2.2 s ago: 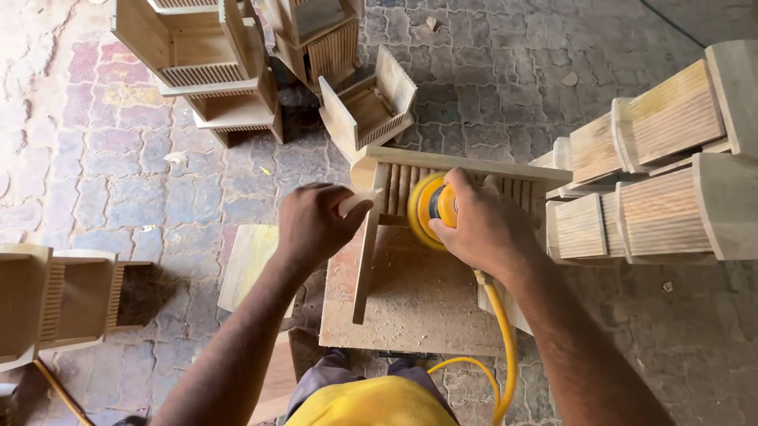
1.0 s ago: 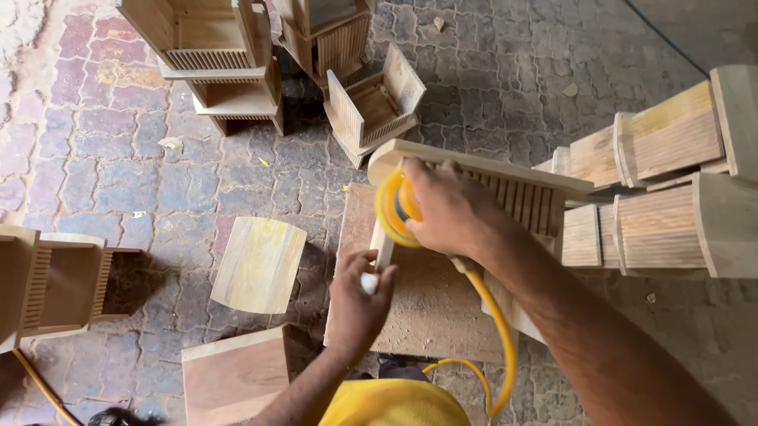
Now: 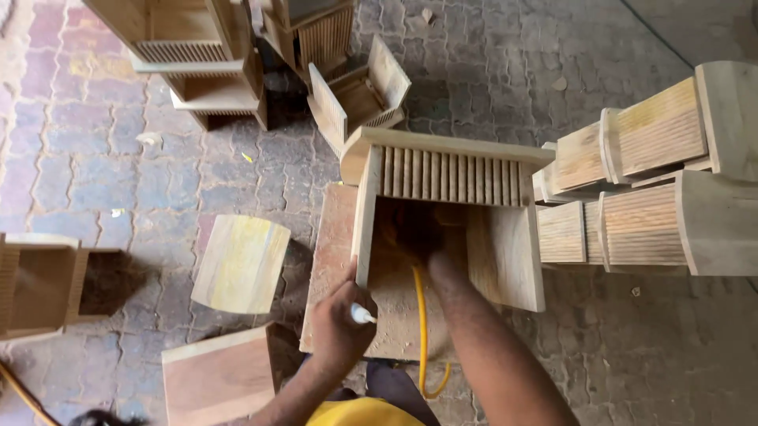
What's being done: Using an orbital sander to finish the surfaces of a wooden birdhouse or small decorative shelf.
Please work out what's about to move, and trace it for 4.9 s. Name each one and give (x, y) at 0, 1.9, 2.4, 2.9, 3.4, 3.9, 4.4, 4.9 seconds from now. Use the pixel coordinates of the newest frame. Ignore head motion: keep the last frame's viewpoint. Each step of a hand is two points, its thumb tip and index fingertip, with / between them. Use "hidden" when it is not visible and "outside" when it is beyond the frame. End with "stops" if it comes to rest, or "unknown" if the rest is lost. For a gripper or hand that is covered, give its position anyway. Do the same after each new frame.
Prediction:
yellow orbital sander with hose: (409, 231) hidden hidden hidden (381, 275) (465, 300) (645, 354) (519, 242)
small white glue bottle: (361, 314) (533, 209) (522, 219) (536, 180) (574, 168) (541, 154) (517, 154) (506, 136)
fluted wooden shelf unit: (450, 213) (465, 300) (458, 300) (471, 275) (495, 259) (481, 249) (479, 261) (497, 286)
left hand: (366, 309)/(363, 309) (505, 201)/(503, 199) (496, 215)/(506, 205) (504, 186)/(511, 177) (534, 160)/(543, 155) (517, 157)/(528, 142) (502, 168)/(503, 155) (515, 176)/(486, 165)

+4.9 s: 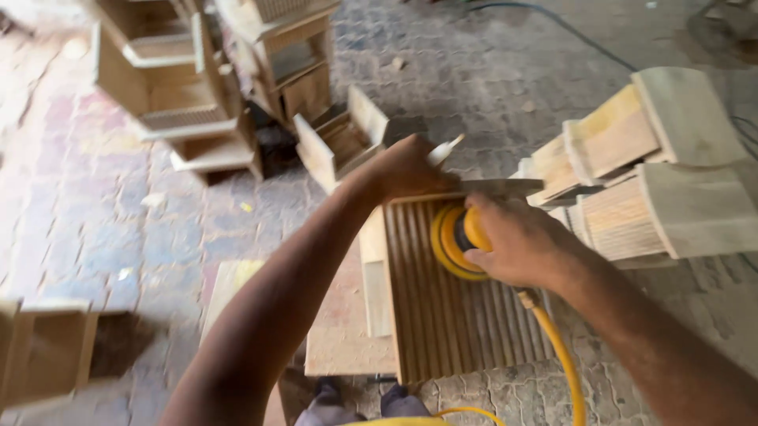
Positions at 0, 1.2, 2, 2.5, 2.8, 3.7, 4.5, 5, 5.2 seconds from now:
yellow orbital sander with hose: (464, 239) (528, 269) (530, 230) (434, 155) (328, 180) (529, 322) (482, 253) (492, 287) (438, 244)
small white glue bottle: (443, 150) (431, 141) (370, 273) (380, 276) (385, 273) (447, 274) (352, 295) stops
fluted wooden shelf unit: (456, 284) (455, 256) (454, 267) (446, 261) (446, 262) (410, 248) (412, 262) (406, 252) (410, 256)
left hand: (455, 183)/(432, 177) (445, 168)/(435, 152) (400, 265)/(391, 276) (402, 266)/(381, 287) (405, 262)/(385, 281) (465, 274)/(456, 269) (340, 292)/(343, 284) (336, 291)/(340, 275) (338, 295)/(344, 270)
right hand: (468, 253)/(476, 198) (521, 283)/(538, 236) (520, 246)/(530, 211) (432, 167)/(440, 128) (327, 188)/(314, 139) (527, 329)/(539, 287) (486, 271)/(494, 225) (487, 308)/(500, 262) (444, 263)/(455, 215)

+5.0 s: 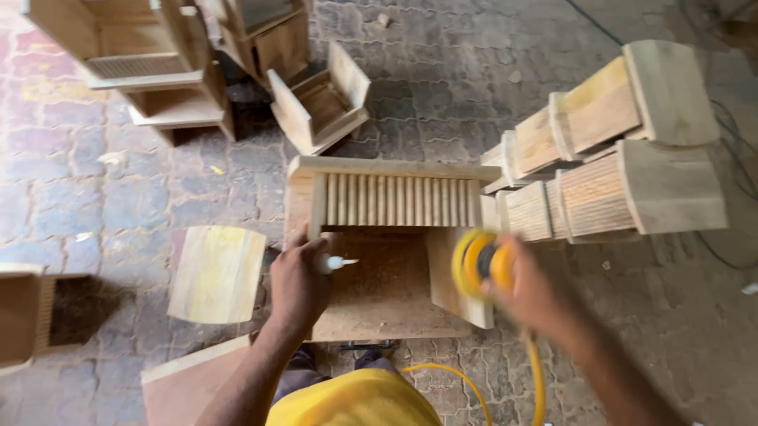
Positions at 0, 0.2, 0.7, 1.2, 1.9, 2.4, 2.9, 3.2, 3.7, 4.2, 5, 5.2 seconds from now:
yellow orbital sander with hose: (484, 263) (431, 217) (337, 215) (419, 217) (465, 217) (440, 227) (500, 175) (456, 174) (346, 138) (429, 157) (605, 306) (536, 283)
small white glue bottle: (336, 263) (335, 266) (321, 269) (315, 272) (312, 270) (316, 269) (318, 256) (320, 264) (331, 260) (323, 262) (376, 301) (389, 312)
fluted wooden shelf unit: (397, 225) (399, 229) (394, 224) (392, 223) (396, 224) (399, 224) (394, 217) (395, 219) (399, 219) (402, 222) (428, 195) (428, 232)
left hand: (322, 265)/(328, 247) (325, 269)/(332, 243) (328, 269)/(327, 258) (322, 272)/(320, 262) (323, 271)/(315, 266) (321, 271)/(315, 265) (323, 262)/(315, 258) (322, 263)/(315, 259) (327, 262)/(327, 258) (327, 260)/(322, 256) (392, 268)/(401, 261) (375, 298)/(374, 280)
right hand: (479, 283)/(494, 237) (437, 237)/(450, 188) (345, 237)/(348, 176) (426, 239)/(433, 185) (466, 239)/(479, 192) (442, 255)/(454, 199) (495, 200)/(508, 145) (468, 195)/(477, 140) (330, 141)/(343, 107) (423, 173)/(434, 134) (603, 316)/(630, 281) (549, 299)/(556, 246)

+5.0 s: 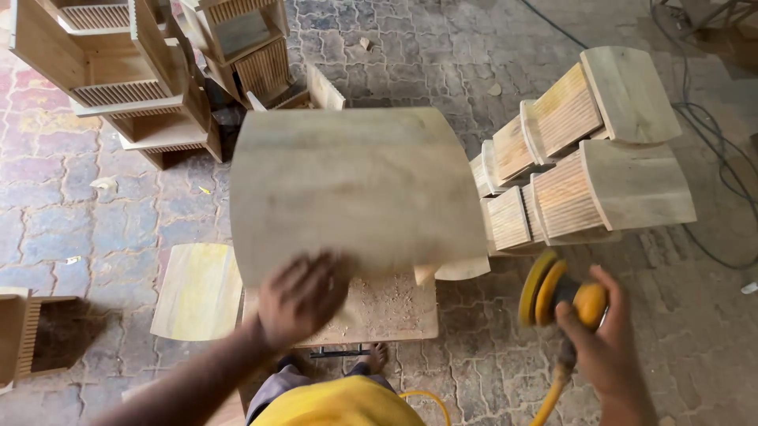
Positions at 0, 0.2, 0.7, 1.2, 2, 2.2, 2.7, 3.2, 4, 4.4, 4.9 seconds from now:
yellow orbital sander with hose: (561, 296) (488, 276) (469, 165) (461, 194) (310, 271) (332, 151) (280, 160) (378, 134) (433, 200) (381, 215) (271, 193)
small white glue bottle: (331, 303) (345, 313) (267, 219) (268, 217) (174, 236) (269, 272) (270, 282) (260, 286) (244, 294) (248, 286) (294, 142)
fluted wooden shelf unit: (358, 192) (372, 231) (376, 247) (366, 238) (381, 218) (374, 237) (379, 241) (380, 236) (372, 245) (367, 237) (375, 220)
left hand: (337, 268)/(345, 260) (330, 300)/(329, 282) (285, 210)/(267, 223) (281, 214)/(269, 221) (196, 202)/(207, 196) (292, 257)/(288, 254) (295, 264)/(282, 282) (287, 270)/(274, 289) (275, 279)/(256, 305) (275, 268)/(264, 282) (318, 182)/(325, 169)
right hand: (557, 306)/(587, 270) (500, 291)/(507, 238) (470, 187)/(474, 141) (450, 203)/(473, 181) (312, 277)/(316, 246) (329, 156)/(331, 139) (275, 146)/(267, 128) (376, 146)/(374, 127) (442, 210)/(439, 188) (400, 211)/(396, 190) (276, 267)/(262, 250)

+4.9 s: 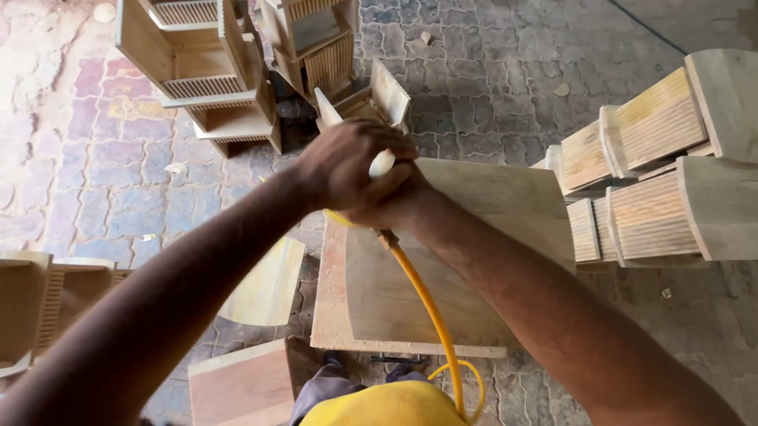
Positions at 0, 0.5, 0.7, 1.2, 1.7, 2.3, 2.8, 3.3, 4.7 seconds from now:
yellow orbital sander with hose: (352, 213) (442, 252) (468, 306) (529, 273) (435, 342) (416, 239) (405, 176) (474, 221) hidden
small white glue bottle: (381, 164) (472, 226) (531, 276) (633, 252) (466, 306) (454, 209) (400, 96) (487, 148) (405, 241)
left hand: (404, 207)/(409, 193) (474, 258)/(474, 235) (533, 300)/(524, 272) (619, 296)/(621, 274) (472, 326)/(476, 297) (476, 219)/(494, 199) (441, 119)/(460, 113) (509, 167)/(524, 160) (430, 253)/(453, 235)
right hand: (349, 287)/(335, 267) (424, 261)/(422, 261) (459, 254)/(459, 233) (523, 279)/(527, 273) (408, 316)/(407, 298) (445, 238)/(459, 222) (404, 158)/(419, 159) (470, 195)/(478, 192) (412, 287)/(418, 257)

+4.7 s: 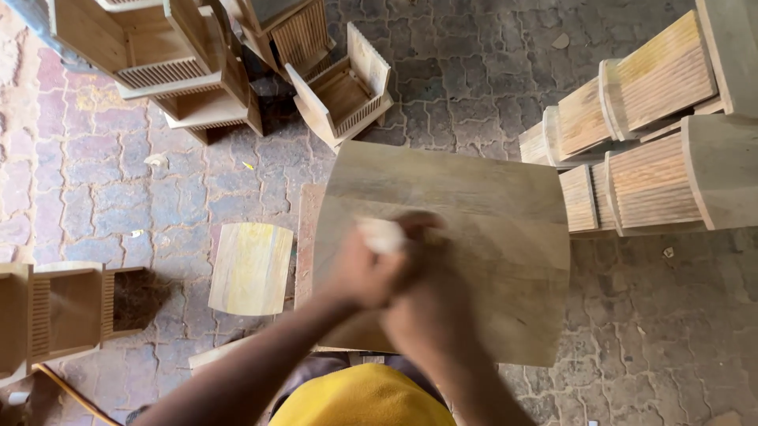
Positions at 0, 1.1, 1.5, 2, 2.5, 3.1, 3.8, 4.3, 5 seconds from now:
yellow orbital sander with hose: hidden (352, 309) (551, 253) (422, 317) (281, 231) (541, 324) (549, 333) (448, 194) (488, 170)
small white glue bottle: (381, 235) (282, 303) (326, 260) (313, 283) (346, 388) (474, 236) (496, 235) (387, 270) (397, 269)
left hand: (408, 249)/(434, 226) (314, 301)/(341, 263) (349, 266)/(360, 221) (329, 291)/(316, 259) (356, 383)/(356, 359) (481, 240)/(461, 257) (500, 239)/(484, 254) (395, 274)/(379, 300) (405, 272)/(382, 299)
right hand: (392, 283)/(397, 252) (347, 353)/(348, 303) (546, 283)/(566, 219) (434, 325)/(416, 284) (270, 254)/(270, 208) (524, 338)/(552, 288) (545, 357)/(555, 306) (447, 220)/(459, 162) (481, 202)/(497, 145)

